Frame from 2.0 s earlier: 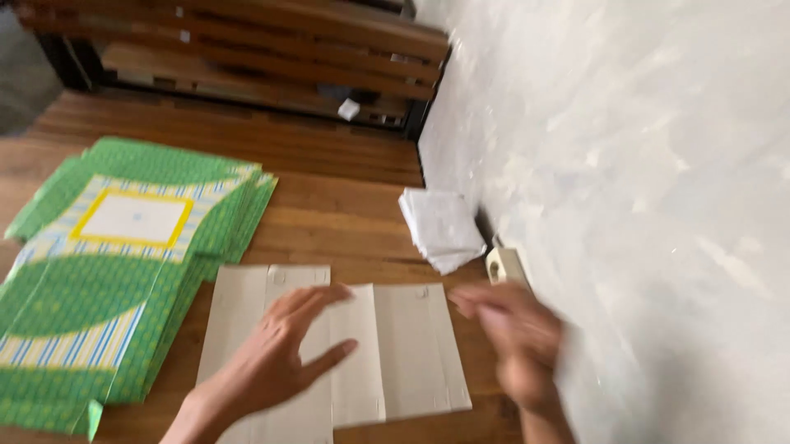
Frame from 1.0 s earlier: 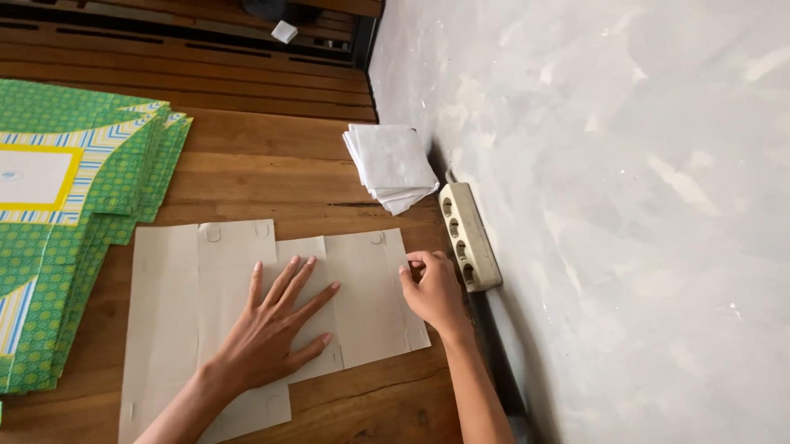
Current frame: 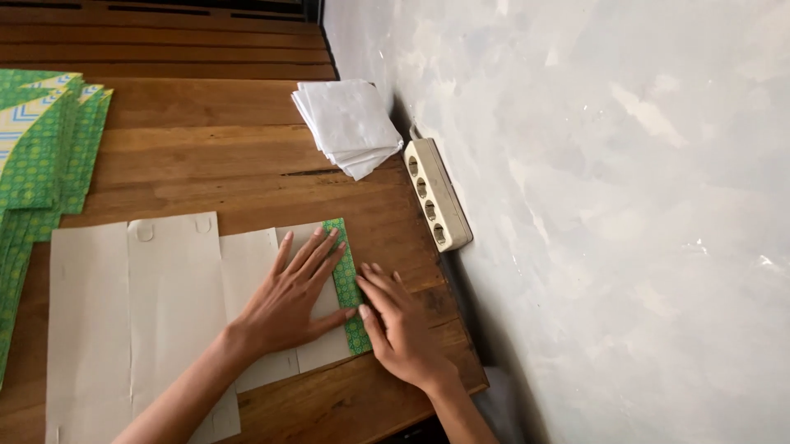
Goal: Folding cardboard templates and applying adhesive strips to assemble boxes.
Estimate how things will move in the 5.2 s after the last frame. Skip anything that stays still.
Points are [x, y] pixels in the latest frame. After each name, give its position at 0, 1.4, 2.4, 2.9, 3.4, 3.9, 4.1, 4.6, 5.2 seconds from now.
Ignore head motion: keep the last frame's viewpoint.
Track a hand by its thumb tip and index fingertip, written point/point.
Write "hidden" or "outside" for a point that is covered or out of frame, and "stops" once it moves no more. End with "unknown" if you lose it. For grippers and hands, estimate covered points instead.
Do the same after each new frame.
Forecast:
green patterned cardboard box template with gray back: [215, 318] [215, 314] [208, 322] [201, 322] [196, 326] [191, 325] [194, 331] [198, 291] [216, 300]
left hand: [356, 312]/[345, 243] [361, 343]/[338, 241] [360, 337]/[335, 239] [360, 341]/[336, 243] [359, 340]/[329, 240] [360, 335]/[329, 230] [298, 270]/[290, 212] outside [55, 339]/[35, 299]
right hand: [359, 310]/[355, 275] [342, 235]/[359, 230] [362, 315]/[374, 295] [348, 284]/[367, 260] [336, 245]/[354, 228] [357, 303]/[344, 265] [367, 300]/[345, 296] [393, 231]/[400, 227] [376, 233]/[376, 223]

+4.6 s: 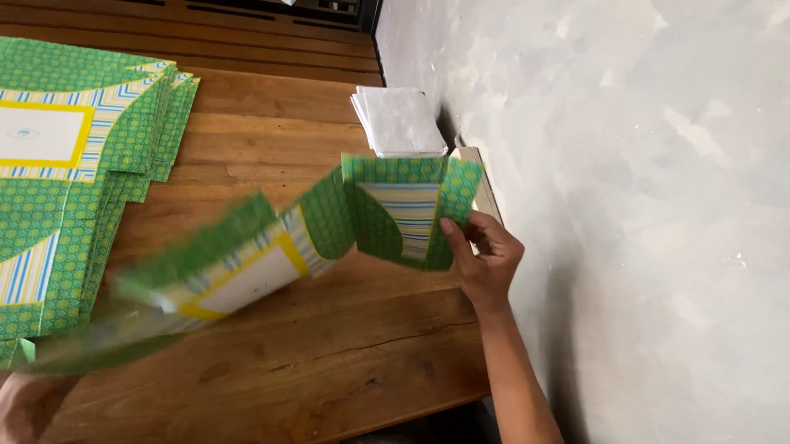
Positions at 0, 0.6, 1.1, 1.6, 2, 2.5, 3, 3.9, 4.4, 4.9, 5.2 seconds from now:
green patterned cardboard box template with gray back: [278, 253] [284, 266] [284, 270] [285, 262] stops
left hand: outside/[89, 348] [148, 283]/[133, 248] [345, 283]/[336, 238] [400, 294]/[397, 229] [397, 295]/[391, 240] [395, 287]/[390, 231] [394, 291]/[388, 236] [397, 298]/[386, 234] stops
right hand: [445, 223]/[451, 221] [422, 227]/[422, 219] [411, 237]/[417, 232] [404, 249]/[396, 244] [397, 261]/[391, 243] [398, 316]/[406, 270] [381, 252]/[394, 218] [397, 313]/[402, 271] [385, 256]/[394, 222] [384, 264]/[395, 231] [392, 309]/[402, 270]

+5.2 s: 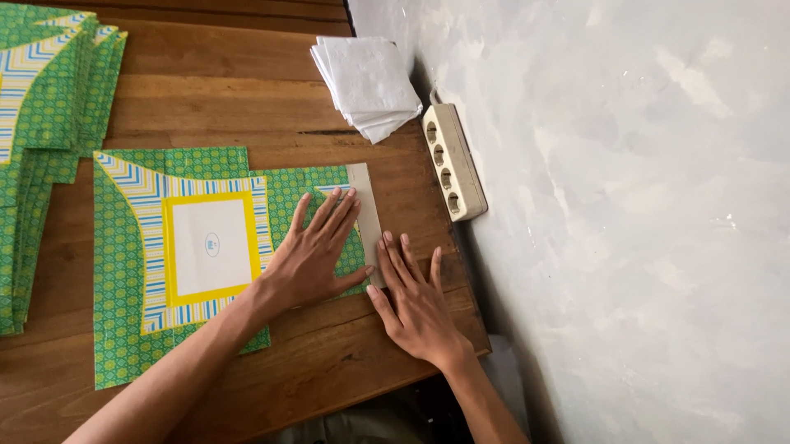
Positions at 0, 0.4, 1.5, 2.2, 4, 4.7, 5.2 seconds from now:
green patterned cardboard box template with gray back: [243, 242] [243, 241] [251, 256] [118, 207] [294, 193] [285, 197] [282, 196]
left hand: [371, 273]/[358, 206] [370, 274]/[358, 206] [380, 399]/[382, 341] [268, 325]/[255, 244] [254, 416]/[238, 390] [328, 318]/[342, 291] [326, 319]/[354, 300]
right hand: [366, 286]/[376, 243] [357, 243]/[368, 205] [405, 215]/[384, 203] [339, 268]/[344, 269] [382, 293]/[382, 307] [377, 304]/[369, 291] [358, 312]/[351, 305]

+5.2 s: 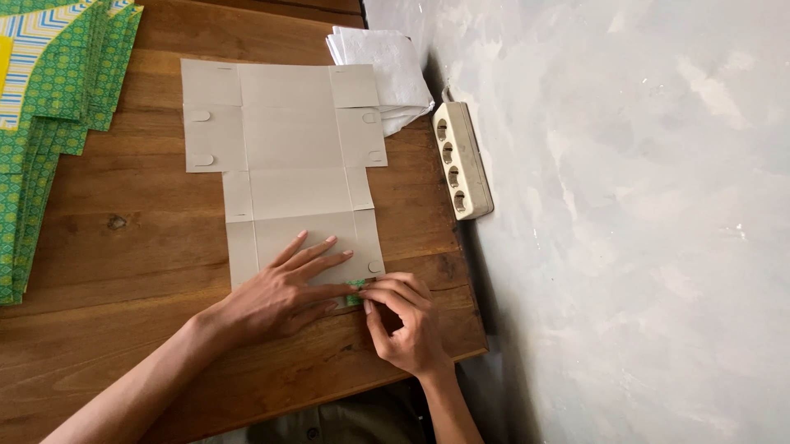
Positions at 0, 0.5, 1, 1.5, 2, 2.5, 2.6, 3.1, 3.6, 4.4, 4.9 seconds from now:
green patterned cardboard box template with gray back: [296, 181] [294, 189] [294, 190] [294, 191] [291, 191] [292, 191] [293, 190] [282, 185] [274, 189] [283, 203] [286, 228]
left hand: [331, 306]/[360, 289] [336, 320]/[347, 304] [336, 320]/[350, 308] [334, 318]/[349, 306] [338, 318]/[348, 307] [337, 319]/[347, 305] [336, 318]/[347, 305] [336, 316]/[350, 300] [332, 315]/[346, 299] [259, 344]/[209, 306] [240, 374]/[225, 358]
right hand: [366, 301]/[359, 294] [361, 316]/[372, 269] [347, 345]/[358, 294] [336, 318]/[354, 264] [349, 347]/[365, 294] [338, 326]/[353, 271] [341, 333]/[355, 277] [351, 314]/[350, 271] [351, 282]/[348, 247] [355, 303]/[354, 266] [354, 337]/[348, 298]

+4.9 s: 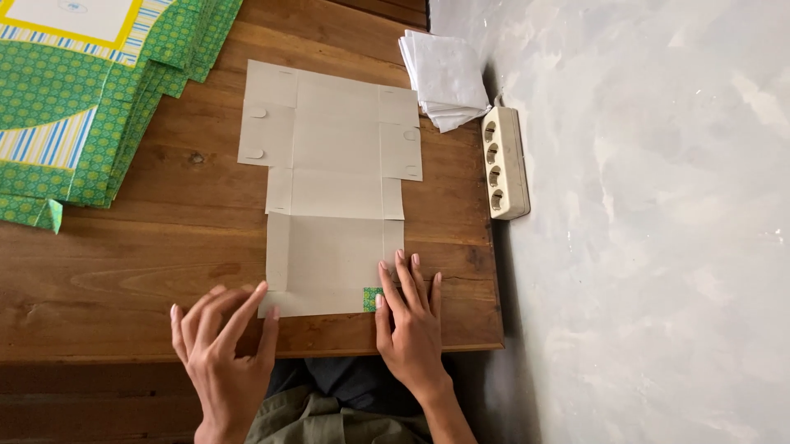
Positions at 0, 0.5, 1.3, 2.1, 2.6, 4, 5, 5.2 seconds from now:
left hand: [273, 309]/[265, 289] [289, 317]/[263, 283] [288, 318]/[260, 301] [299, 322]/[310, 303] [309, 314]/[311, 256] [298, 308]/[318, 272] [303, 306]/[316, 269] [305, 314]/[317, 271]
right hand: [379, 298]/[380, 262] [381, 297]/[382, 260] [381, 299]/[382, 265] [320, 301]/[351, 248] [311, 303]/[343, 243] stops

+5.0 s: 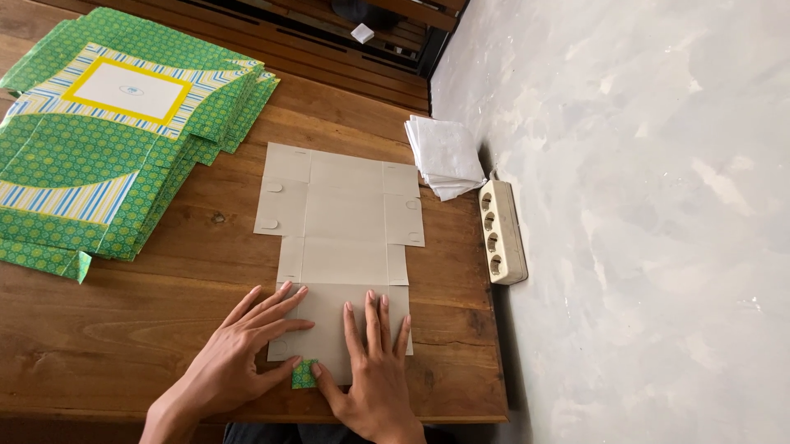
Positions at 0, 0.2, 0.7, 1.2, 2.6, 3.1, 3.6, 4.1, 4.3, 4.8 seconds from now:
left hand: [302, 365]/[318, 327] [304, 374]/[319, 330] [298, 365]/[317, 337] [273, 387]/[285, 375] [370, 398]/[378, 345] stops
right hand: [312, 364]/[346, 303] [312, 366]/[346, 303] [313, 367]/[347, 303] [410, 386]/[392, 385] [380, 381]/[382, 349] [367, 368]/[389, 319] [370, 349]/[393, 299] [392, 334]/[421, 295] [390, 331]/[419, 291] [386, 340]/[418, 300]

